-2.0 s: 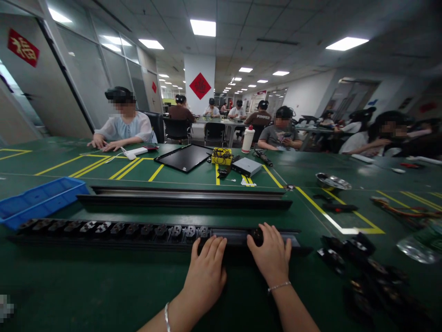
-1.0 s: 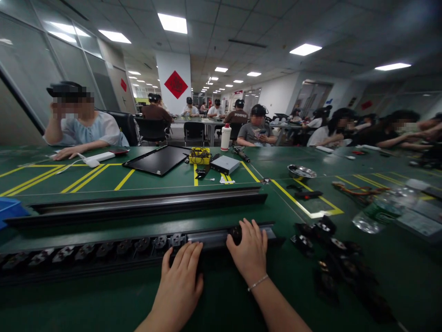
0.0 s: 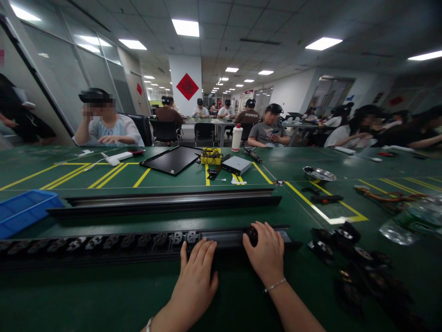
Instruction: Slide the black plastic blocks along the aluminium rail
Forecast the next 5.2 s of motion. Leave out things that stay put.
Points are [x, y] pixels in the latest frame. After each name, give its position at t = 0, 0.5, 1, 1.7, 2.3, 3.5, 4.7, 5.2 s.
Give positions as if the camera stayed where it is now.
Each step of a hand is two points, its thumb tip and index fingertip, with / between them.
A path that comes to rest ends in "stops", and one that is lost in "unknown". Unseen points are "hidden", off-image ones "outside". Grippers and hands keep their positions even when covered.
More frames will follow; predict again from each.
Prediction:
black plastic block: [253, 236] [253, 234] [260, 234] [265, 234] [267, 233] [271, 233] [276, 231] [279, 231]
right hand: [247, 234]/[252, 225] [249, 235]/[254, 223] [256, 234]/[261, 222] [261, 233]/[264, 222] [263, 233]/[267, 221] [266, 232]/[271, 222] [270, 232]/[278, 222] [273, 232]/[278, 223]

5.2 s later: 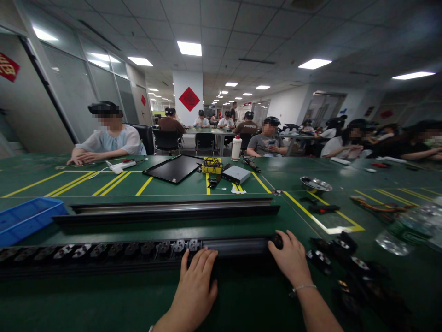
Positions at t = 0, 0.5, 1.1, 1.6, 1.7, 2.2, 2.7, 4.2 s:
black plastic block: [278, 241] [283, 241] [286, 240] [293, 240] [294, 241] [295, 240] [315, 244] hidden
left hand: [206, 277]/[219, 253] [205, 277]/[218, 253] [206, 277]/[218, 253] [205, 276]/[218, 253] [205, 276]/[218, 253] [206, 276]/[218, 253] [206, 275]/[218, 253] [179, 265]/[186, 241]
right hand: [272, 241]/[277, 232] [277, 239]/[281, 231] [281, 239]/[284, 232] [288, 239]/[290, 233] [289, 239]/[292, 233] [291, 240]/[294, 233] [309, 243]/[312, 238] [201, 253]/[204, 235]

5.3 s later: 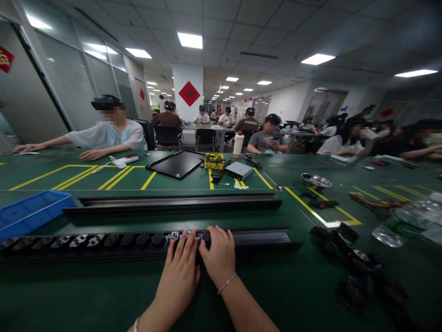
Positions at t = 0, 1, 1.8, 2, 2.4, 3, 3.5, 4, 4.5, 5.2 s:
black plastic block: [207, 237] [209, 237] [217, 238] [216, 237] [216, 237] [219, 236] [220, 236] [222, 235] stops
left hand: [198, 262]/[199, 240] [196, 262]/[201, 241] [198, 271]/[208, 246] stops
right hand: [205, 241]/[205, 231] [207, 238]/[209, 230] [215, 238]/[217, 228] [214, 238]/[217, 227] [214, 237]/[216, 228] [217, 237]/[218, 227] [219, 237]/[219, 226] [220, 237]/[225, 227] stops

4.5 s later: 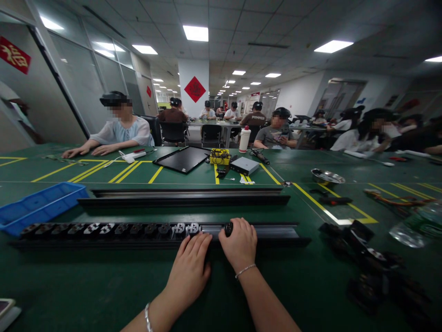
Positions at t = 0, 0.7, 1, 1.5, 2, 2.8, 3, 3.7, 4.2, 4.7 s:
black plastic block: [228, 228] [229, 228] [229, 228] [231, 228] [232, 227] [236, 228] [236, 229] [238, 228] stops
right hand: [226, 229]/[230, 221] [227, 229]/[230, 221] [228, 229]/[230, 220] [229, 230]/[235, 220] [230, 230]/[235, 220] [233, 229]/[236, 220] [233, 230]/[238, 220] [235, 230]/[239, 221] [237, 230]/[241, 220] [240, 230]/[241, 220]

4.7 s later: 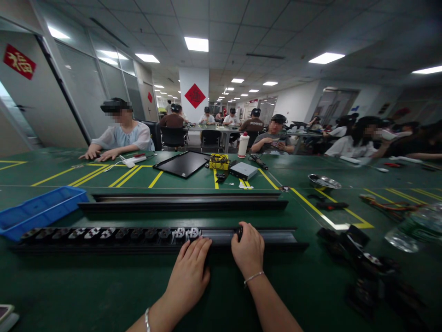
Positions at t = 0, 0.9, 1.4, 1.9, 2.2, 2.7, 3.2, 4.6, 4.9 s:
black plastic block: [240, 233] [243, 233] [244, 234] [247, 233] [248, 234] [248, 234] [251, 234] stops
right hand: [239, 235]/[240, 224] [240, 235]/[247, 225] [242, 235]/[246, 226] [244, 235]/[250, 225] [245, 235]/[250, 226] [246, 235]/[250, 226] [249, 235]/[252, 225] stops

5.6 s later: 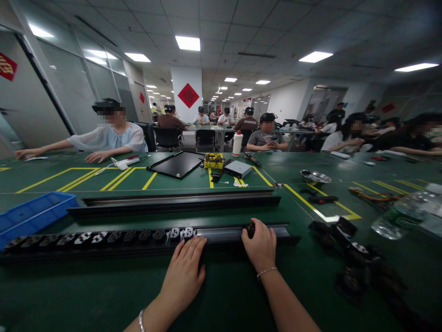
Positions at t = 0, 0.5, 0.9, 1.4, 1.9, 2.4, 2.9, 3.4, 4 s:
black plastic block: [251, 230] [252, 230] [253, 229] [254, 230] [255, 229] [256, 229] [256, 229] [257, 228] [261, 229]
right hand: [248, 230]/[251, 221] [247, 229]/[252, 222] [250, 230]/[251, 222] [250, 230]/[255, 219] [252, 230]/[254, 221] [253, 230]/[255, 220] [255, 230]/[256, 220] [256, 229]/[256, 220] [257, 230]/[261, 221]

